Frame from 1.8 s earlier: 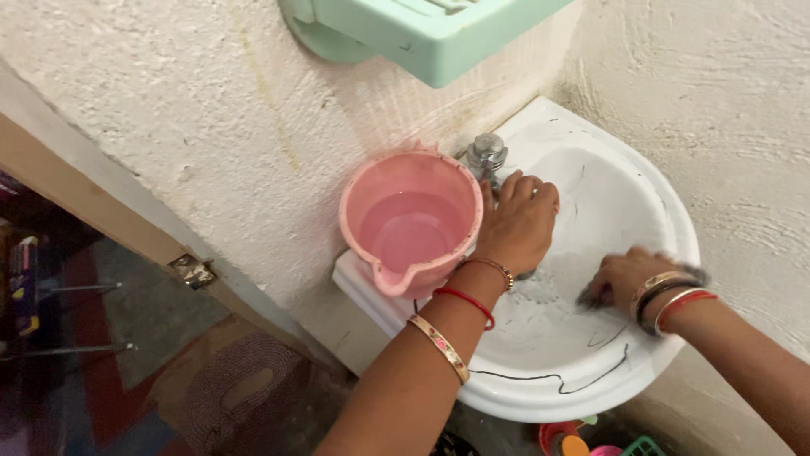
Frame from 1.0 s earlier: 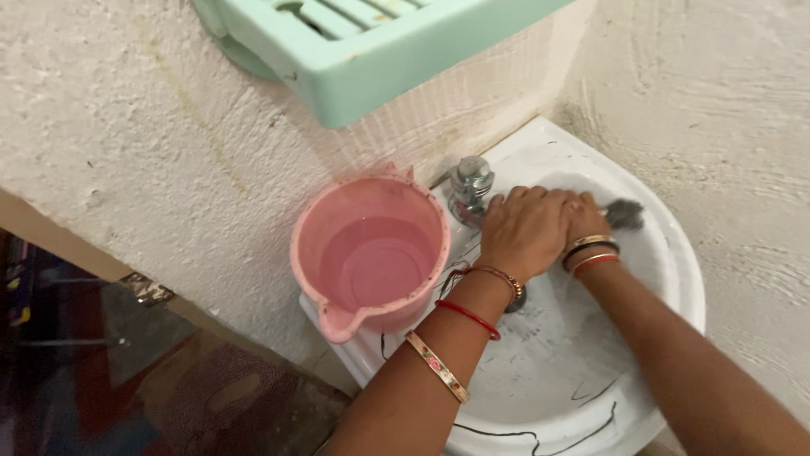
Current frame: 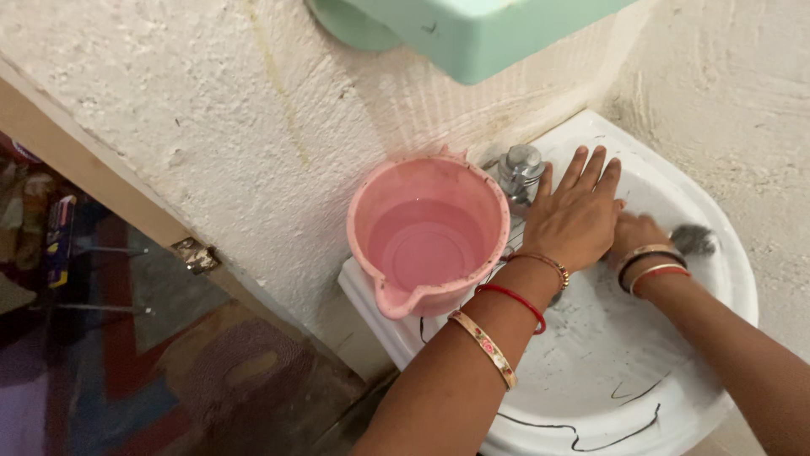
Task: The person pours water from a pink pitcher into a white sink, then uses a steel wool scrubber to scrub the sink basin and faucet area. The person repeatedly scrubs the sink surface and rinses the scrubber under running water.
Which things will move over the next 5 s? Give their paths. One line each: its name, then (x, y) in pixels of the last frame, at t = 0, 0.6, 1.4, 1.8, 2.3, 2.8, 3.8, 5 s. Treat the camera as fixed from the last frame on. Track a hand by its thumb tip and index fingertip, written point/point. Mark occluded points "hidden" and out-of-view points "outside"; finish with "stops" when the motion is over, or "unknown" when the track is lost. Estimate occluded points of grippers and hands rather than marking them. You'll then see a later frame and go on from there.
steel wool scrubber: (688, 239) (674, 227) (673, 226) (688, 268) (699, 290) (714, 293) (712, 280) (574, 144)
left hand: (619, 203)/(611, 161) (610, 203)/(609, 165) (609, 209)/(616, 166) (606, 211)/(612, 170) (607, 215)/(613, 173) (595, 213)/(607, 174) (600, 210)/(609, 174) (601, 202)/(603, 151)
right hand: (607, 240)/(613, 235) (599, 231)/(600, 224) (593, 233)/(595, 224) (613, 292)/(607, 282) (658, 300)/(640, 288) (721, 304)/(704, 298) (725, 279)/(717, 276) (577, 148)/(571, 146)

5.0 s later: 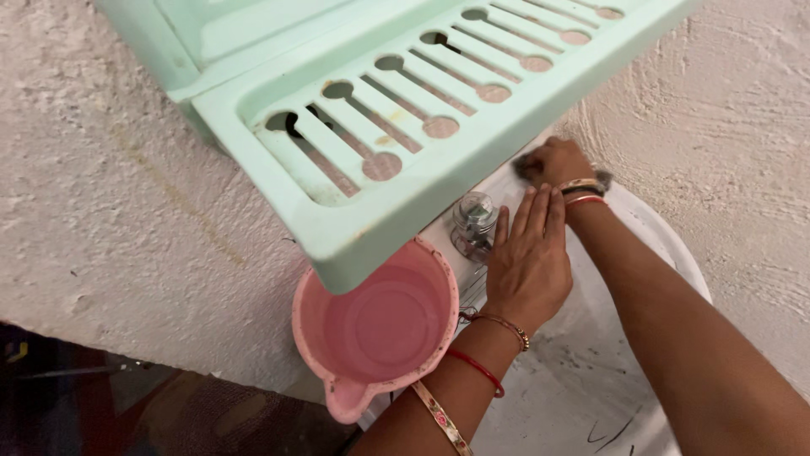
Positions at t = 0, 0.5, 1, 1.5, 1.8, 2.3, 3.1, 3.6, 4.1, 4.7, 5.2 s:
steel wool scrubber: (532, 167) (512, 187) (510, 185) (509, 183) (559, 162) (685, 269) (653, 258) (655, 258) (586, 188) (557, 178) hidden
right hand: (534, 171)/(529, 169) (517, 183)/(510, 178) (502, 212)/(496, 208) (524, 197)/(519, 180) (560, 176)/(572, 163) (672, 284)/(697, 285) (679, 284)/(653, 252) (678, 285)/(652, 258) (592, 179)/(581, 178) (562, 184)/(552, 177) (506, 245)/(511, 217)

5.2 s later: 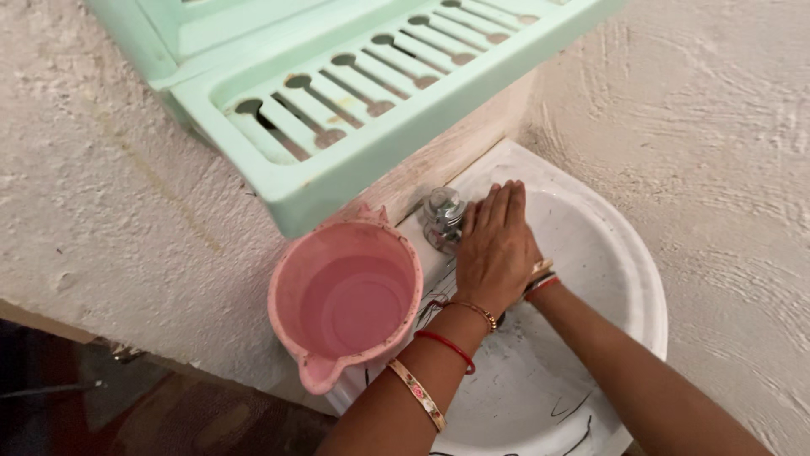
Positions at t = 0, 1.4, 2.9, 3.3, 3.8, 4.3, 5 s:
steel wool scrubber: hidden (565, 279) (520, 377) (639, 341) (576, 341) (508, 315) (616, 322)
right hand: (481, 237)/(484, 211) (494, 268)/(498, 258) (526, 378)/(527, 370) (552, 358)/(556, 351) (497, 334)/(500, 332) (465, 323)/(467, 316) (539, 314)/(543, 308)

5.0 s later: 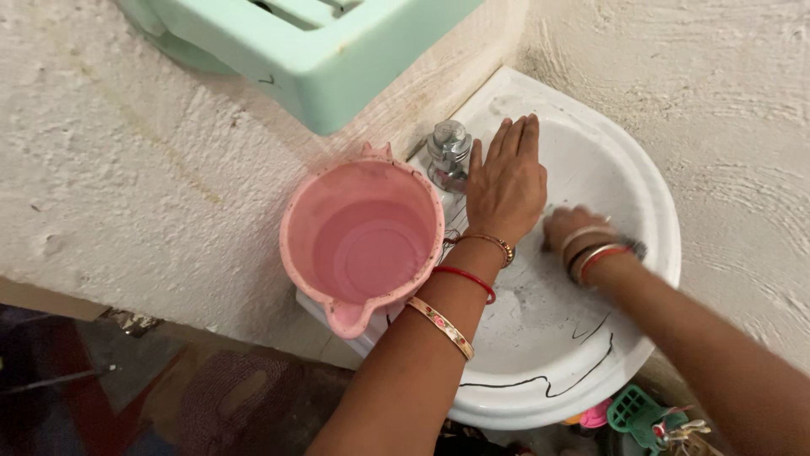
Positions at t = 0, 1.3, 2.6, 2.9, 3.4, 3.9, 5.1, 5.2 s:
pink plastic pitcher: (362, 241) (349, 233) (559, 68) (536, 75) (528, 80) stops
steel wool scrubber: (628, 248) (557, 197) (672, 234) (647, 236) (608, 229) (638, 291) (401, 246) (396, 242)
left hand: (536, 164)/(529, 118) (423, 271)/(435, 229) (574, 87)/(624, 70) (557, 92)/(587, 79) (575, 128)/(608, 90) (537, 282)/(552, 256) (340, 268)/(337, 227) (343, 268)/(336, 228)
right hand: (549, 251)/(552, 244) (572, 220)/(555, 196) (669, 256)/(669, 230) (647, 254)/(642, 229) (622, 243)/(608, 225) (557, 307)/(550, 287) (417, 250)/(410, 246) (411, 243)/(407, 239)

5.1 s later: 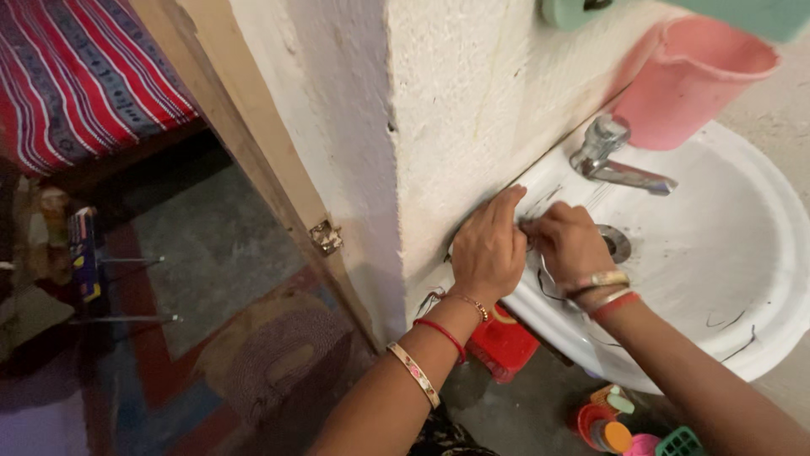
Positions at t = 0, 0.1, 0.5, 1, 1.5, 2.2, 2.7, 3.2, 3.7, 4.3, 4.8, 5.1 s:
steel wool scrubber: (529, 228) (527, 223) (522, 217) (550, 291) (574, 309) (533, 245) (530, 244) (540, 245) (548, 175) (513, 213) (747, 322) (719, 330)
left hand: (512, 227)/(519, 188) (513, 227)/(519, 188) (512, 219)/(511, 185) (516, 223)/(515, 186) (519, 227)/(521, 195) (518, 225)/(521, 195) (515, 226)/(518, 193) (514, 227)/(519, 195) (517, 228)/(519, 196) (515, 223)/(515, 191) (523, 228)/(523, 199) (540, 229)/(526, 204)
right hand: (545, 233)/(537, 229) (544, 225)/(538, 221) (530, 223)/(526, 217) (565, 302)/(558, 296) (573, 311)/(582, 306) (532, 253)/(534, 249) (526, 230)/(525, 228) (526, 241)/(530, 237) (548, 184)/(542, 182) (520, 214)/(519, 214) (749, 331)/(740, 321) (740, 340)/(729, 332)

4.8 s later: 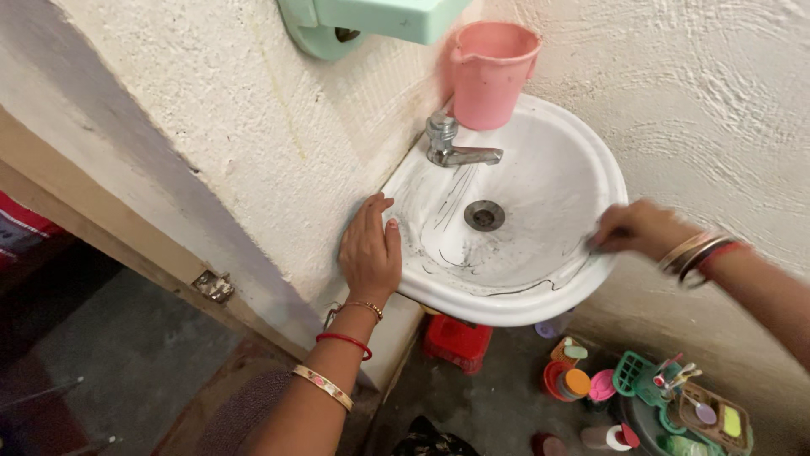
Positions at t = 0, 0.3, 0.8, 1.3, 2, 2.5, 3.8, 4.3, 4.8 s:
steel wool scrubber: (595, 243) (578, 257) (506, 288) (528, 287) (459, 284) (439, 271) (443, 251) (436, 245) (444, 225)
left hand: (391, 222)/(386, 199) (409, 219)/(393, 202) (416, 222)/(403, 206) (417, 222)/(404, 207) (418, 220)/(408, 206) (408, 218)/(406, 200) (415, 226)/(410, 205) (427, 223)/(421, 197) (424, 223)/(419, 196)
right hand: (597, 250)/(591, 244) (593, 259)/(585, 255) (523, 286)/(517, 282) (530, 287)/(528, 282) (462, 278)/(463, 273) (424, 253)/(423, 245) (435, 253)/(435, 243) (427, 219)/(430, 216) (430, 217)/(433, 216)

